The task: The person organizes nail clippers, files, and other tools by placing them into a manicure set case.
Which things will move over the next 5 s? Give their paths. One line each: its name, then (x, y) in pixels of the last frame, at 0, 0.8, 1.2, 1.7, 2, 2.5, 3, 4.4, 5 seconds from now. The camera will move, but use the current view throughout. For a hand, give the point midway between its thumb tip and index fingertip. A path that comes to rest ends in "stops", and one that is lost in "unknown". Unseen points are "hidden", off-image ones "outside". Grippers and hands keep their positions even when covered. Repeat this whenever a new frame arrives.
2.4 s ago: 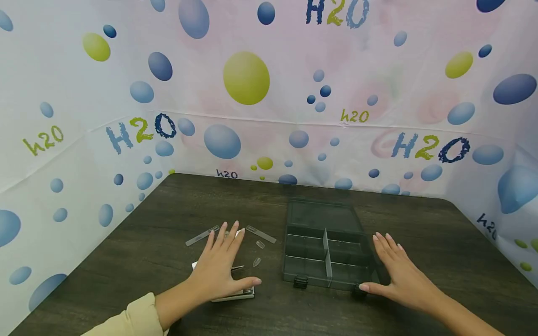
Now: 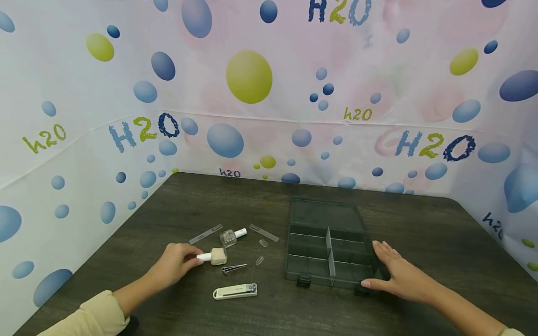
beige nail polish bottle with white cap: (215, 257) (232, 246) (246, 246) (272, 247) (284, 249) (299, 254) (313, 261) (315, 270) (315, 270)
left hand: (202, 261) (217, 250) (231, 249) (258, 249) (270, 250) (286, 253) (302, 258) (299, 249) (256, 233)

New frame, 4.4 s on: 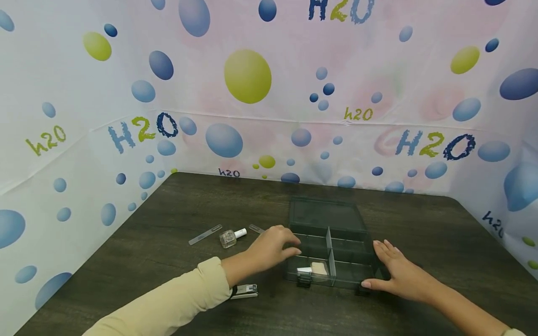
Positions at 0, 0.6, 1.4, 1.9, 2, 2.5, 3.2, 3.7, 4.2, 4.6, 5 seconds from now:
clear nail polish bottle with white cap: (230, 238) (230, 238) (231, 238) (231, 238) (231, 238) (235, 234) (253, 230) (270, 231) (293, 243) (302, 253) (303, 256)
left hand: (300, 250) (257, 234) (227, 238) (226, 241) (226, 242) (229, 236) (248, 234) (264, 236) (289, 246) (298, 255) (301, 258)

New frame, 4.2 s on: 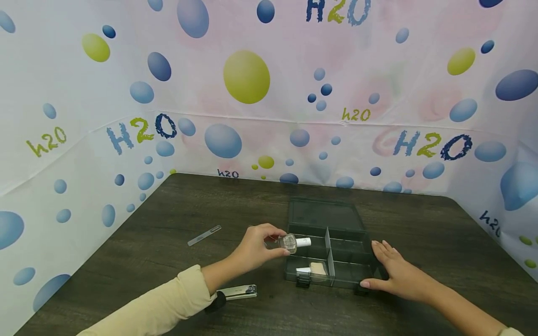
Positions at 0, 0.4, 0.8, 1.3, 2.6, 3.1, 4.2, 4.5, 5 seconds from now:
clear nail polish bottle with white cap: (292, 244) (300, 253) (301, 256) (301, 259) stops
small silver nail clipper: (233, 270) (233, 270) (233, 270) (233, 270) (233, 270) (233, 270) (234, 268) (236, 262) (250, 243)
left hand: (288, 246) (297, 255) (300, 258) (294, 269) (250, 249) (235, 265) (227, 272) (230, 266) (246, 247)

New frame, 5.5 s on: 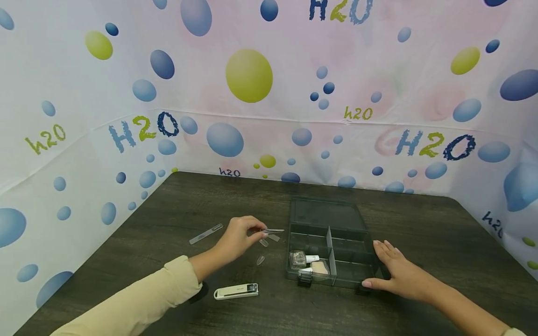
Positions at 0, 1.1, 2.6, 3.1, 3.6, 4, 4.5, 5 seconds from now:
small silver nail clipper: (271, 231) (310, 231) (308, 240) stops
left hand: (267, 235) (306, 233) (301, 229) (290, 240) (274, 248) (261, 259) (246, 276) (236, 290)

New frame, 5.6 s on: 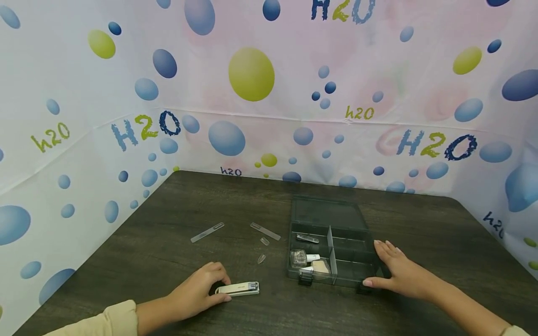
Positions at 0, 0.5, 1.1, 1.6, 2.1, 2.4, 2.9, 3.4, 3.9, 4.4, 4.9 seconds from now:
large cream nail clipper: (237, 289) (238, 287) (243, 281) (259, 269) (282, 255) (291, 244) (301, 234) (308, 237) (309, 241) stops
left hand: (231, 296) (232, 292) (236, 286) (251, 273) (275, 259) (284, 248) (296, 235) (303, 238) (301, 242) (304, 238) (290, 223)

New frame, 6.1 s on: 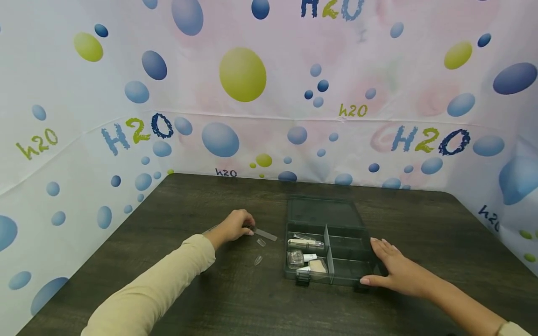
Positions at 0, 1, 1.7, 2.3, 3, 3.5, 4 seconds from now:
clear glass nail file: (263, 233) (261, 233) (271, 222) (285, 219) (317, 217) (337, 230) (337, 242)
left hand: (253, 232) (251, 233) (261, 225) (274, 223) (307, 221) (325, 231) (326, 238)

